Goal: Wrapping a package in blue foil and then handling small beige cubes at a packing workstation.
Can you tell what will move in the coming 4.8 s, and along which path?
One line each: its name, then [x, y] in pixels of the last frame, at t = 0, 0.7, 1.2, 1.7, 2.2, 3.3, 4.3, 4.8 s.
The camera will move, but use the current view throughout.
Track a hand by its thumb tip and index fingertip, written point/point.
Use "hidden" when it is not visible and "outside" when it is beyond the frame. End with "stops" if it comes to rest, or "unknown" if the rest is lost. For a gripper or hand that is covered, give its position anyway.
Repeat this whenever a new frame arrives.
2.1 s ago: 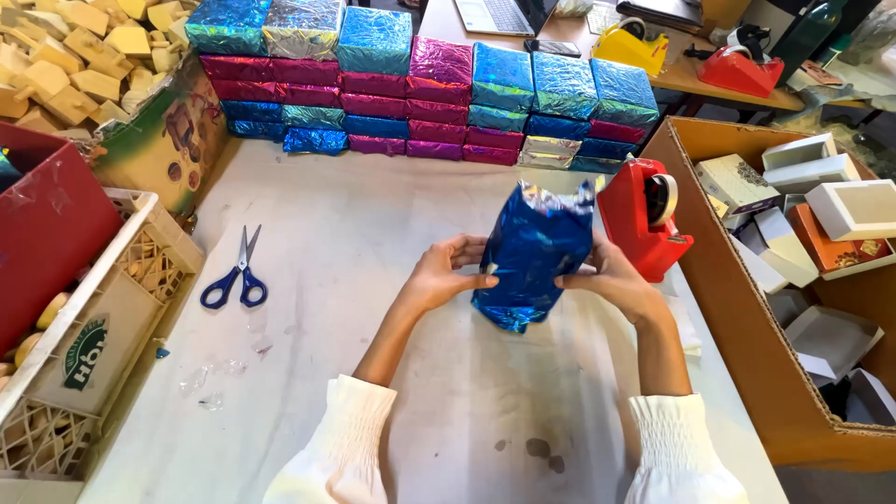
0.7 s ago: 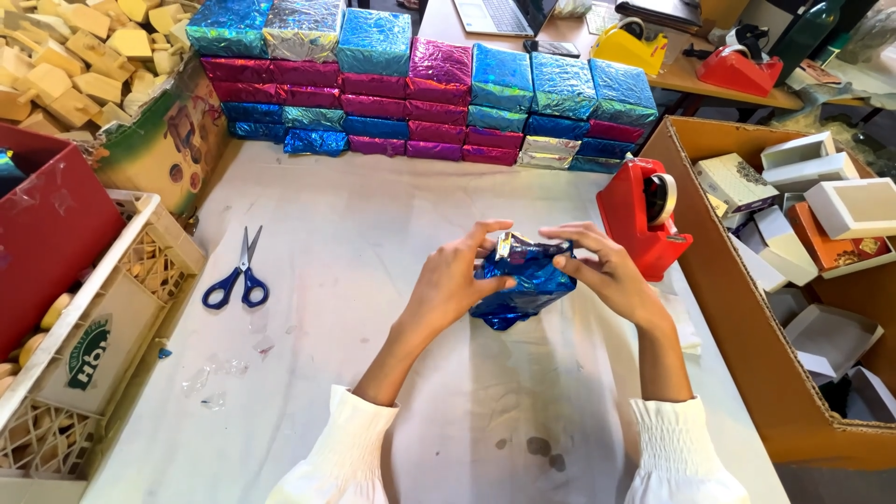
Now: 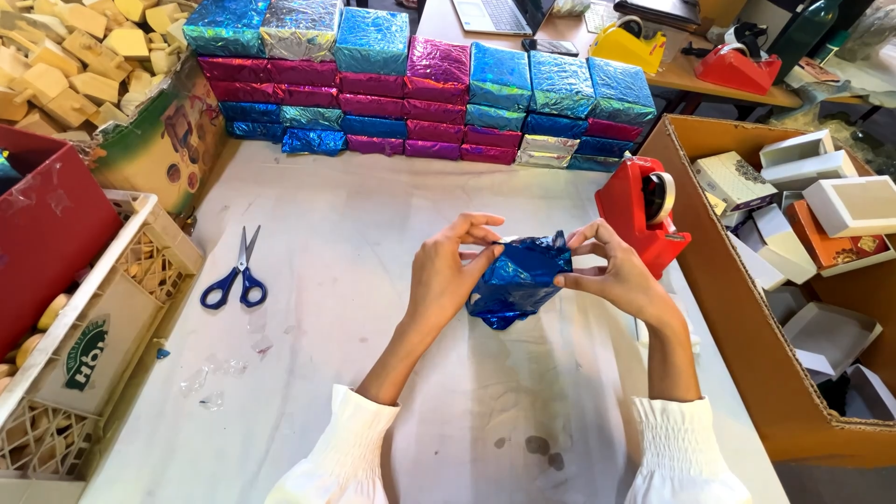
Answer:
left hand: [499, 246]/[499, 219] [485, 255]/[488, 248] [496, 248]/[506, 234] [509, 254]/[511, 228] [507, 252]/[508, 236] [521, 249]/[495, 204] [506, 250]/[496, 253] [485, 228]/[488, 220]
right hand: [557, 285]/[572, 248] [565, 276]/[558, 252] [558, 280]/[553, 272] [557, 284]/[551, 266] [556, 283]/[551, 258] [561, 286]/[552, 270] [556, 290]/[551, 275] [553, 283]/[547, 268]

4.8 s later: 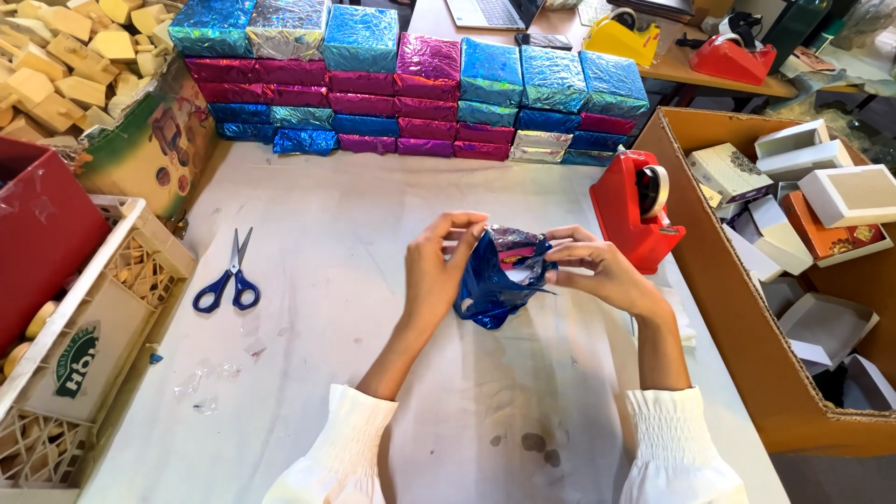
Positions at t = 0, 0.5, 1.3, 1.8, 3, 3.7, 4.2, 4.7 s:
left hand: [478, 225]/[481, 218] [492, 266]/[479, 257] [495, 260]/[506, 251] [496, 260]/[505, 253] [510, 291]/[503, 274] [507, 262]/[503, 249] [505, 260]/[487, 238] [499, 251]/[488, 241]
right hand: [548, 280]/[542, 265] [555, 262]/[558, 250] [554, 275]/[526, 257] [548, 263]/[549, 243] [545, 275]/[530, 262] [534, 273]/[534, 267] [524, 270]/[533, 251] [525, 270]/[540, 249]

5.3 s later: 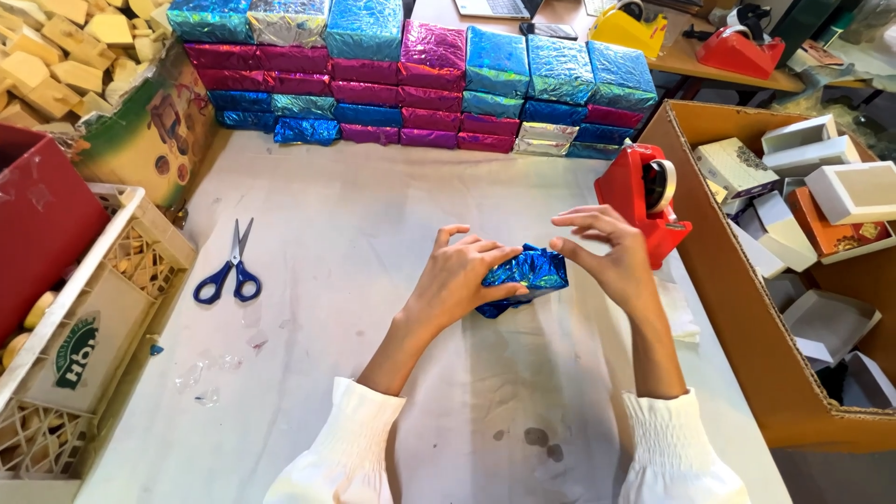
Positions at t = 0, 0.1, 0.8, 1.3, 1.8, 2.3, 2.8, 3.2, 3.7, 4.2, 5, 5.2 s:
box wrapped in blue foil: [521, 277] [520, 278] [520, 278] [519, 275] [519, 276] [527, 287] [527, 304] [528, 304] [532, 304] [521, 279] stops
left hand: [526, 291]/[520, 250] [524, 290]/[518, 251] [527, 297]/[515, 242] [520, 282]/[514, 243] [510, 292]/[513, 245] [517, 312]/[519, 276] [502, 322]/[515, 293] [500, 322]/[515, 297] [507, 322]/[518, 298] [507, 305]/[520, 283] [528, 328]/[508, 318] [527, 338]/[521, 314]
right hand: [555, 245]/[557, 219] [551, 275]/[549, 234] [539, 298]/[527, 251] [537, 289]/[523, 245] [538, 295]/[523, 248] [549, 304]/[539, 226] [674, 207]/[688, 205] [682, 213]/[690, 223] [682, 213]/[681, 216] [692, 210]/[695, 204] [676, 244]/[698, 247] [680, 242]/[697, 252]

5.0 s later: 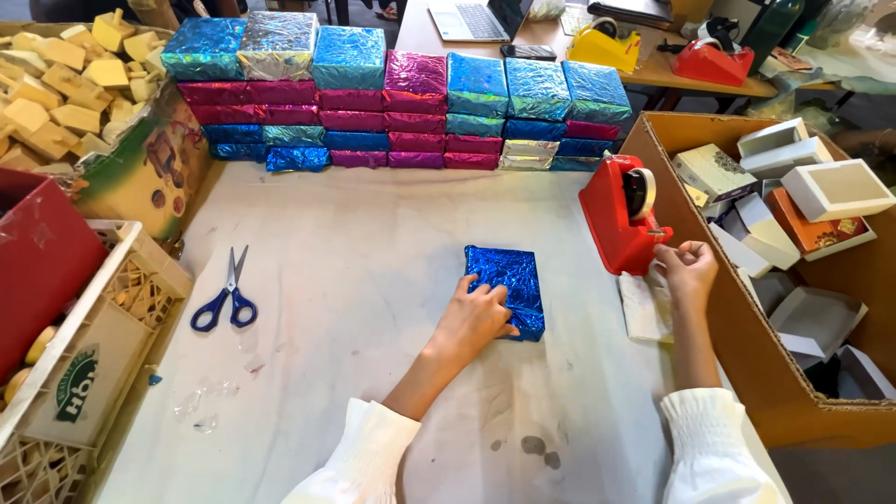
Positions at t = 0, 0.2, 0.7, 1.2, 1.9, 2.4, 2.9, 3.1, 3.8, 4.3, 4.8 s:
left hand: [515, 335]/[494, 326] [513, 345]/[507, 321] [519, 347]/[507, 318] [523, 345]/[505, 318] [523, 340]/[508, 320] [516, 326]/[505, 319] [515, 334]/[505, 319] [494, 372]/[505, 318] [501, 331]/[497, 316] [499, 322]/[494, 318] [495, 319]/[494, 310]
right hand: [657, 247]/[678, 249] [660, 245]/[677, 254] [660, 246]/[676, 256] [665, 247]/[681, 254] [659, 245]/[662, 245] [659, 260]/[659, 263] [551, 304]/[553, 276] [522, 351]/[519, 298] [516, 333]/[528, 286] [513, 329]/[526, 290] [517, 323]/[520, 316]

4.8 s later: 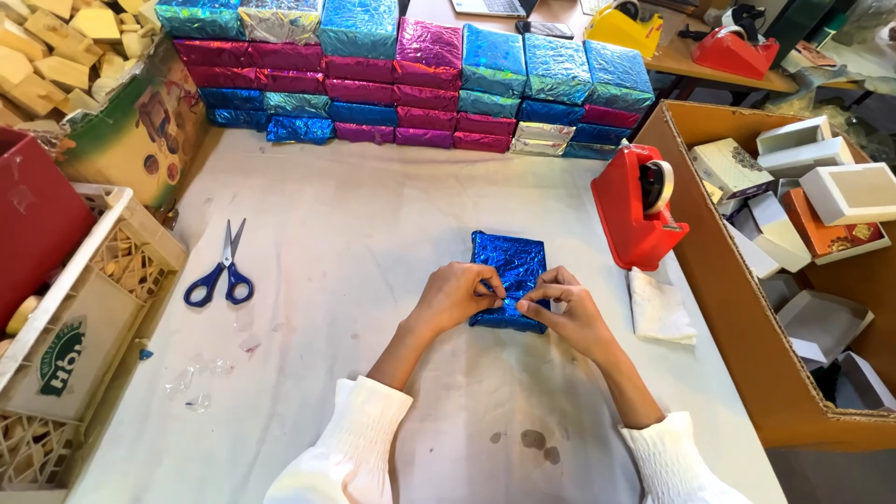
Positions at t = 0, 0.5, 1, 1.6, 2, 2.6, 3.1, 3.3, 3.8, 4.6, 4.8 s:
box wrapped in blue foil: [508, 280] [508, 280] [506, 280] [507, 279] [509, 281] [513, 281] [514, 282] [516, 282] [523, 269] [526, 284] [533, 285]
left hand: [499, 305]/[498, 296] [500, 305]/[498, 296] [501, 304]/[497, 296] [501, 304]/[496, 295] [502, 306]/[502, 296] [504, 305]/[504, 292] [505, 308]/[506, 300] [490, 258]/[488, 256] [491, 253]/[484, 244] [519, 272]/[519, 231] [517, 272]/[518, 241]
right hand: [521, 310]/[523, 303] [515, 308]/[520, 300] [513, 306]/[521, 300] [519, 293]/[541, 283] [509, 302]/[541, 283] [518, 299]/[543, 286] [541, 284]/[557, 273] [563, 271]/[576, 257] [563, 270]/[568, 243] [564, 283]/[567, 262] [566, 285]/[588, 242]

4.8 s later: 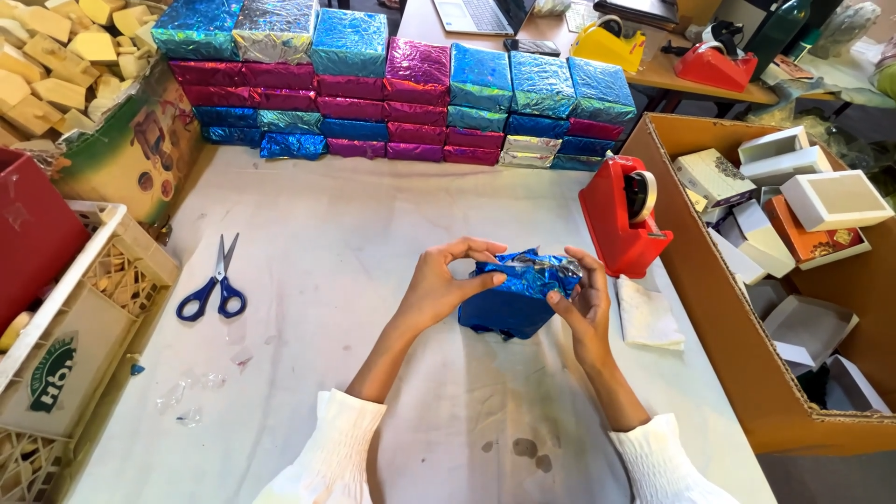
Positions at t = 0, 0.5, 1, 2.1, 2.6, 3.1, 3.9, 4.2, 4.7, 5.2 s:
left hand: [500, 281]/[501, 250] [513, 279]/[516, 255] [525, 284]/[513, 275] [512, 265]/[513, 257] [477, 269]/[480, 251] [500, 273]/[487, 248] [498, 291]/[490, 280] [508, 289]/[512, 277] [484, 283]/[486, 253] [500, 279]/[506, 270]
right hand: [548, 292]/[569, 250] [533, 310]/[533, 285] [535, 314]/[570, 268] [531, 309]/[567, 270] [535, 305]/[567, 284] [533, 304]/[543, 285] [536, 303]/[541, 287] [543, 296]/[550, 292] [539, 302]/[545, 294] [545, 305]/[550, 300]

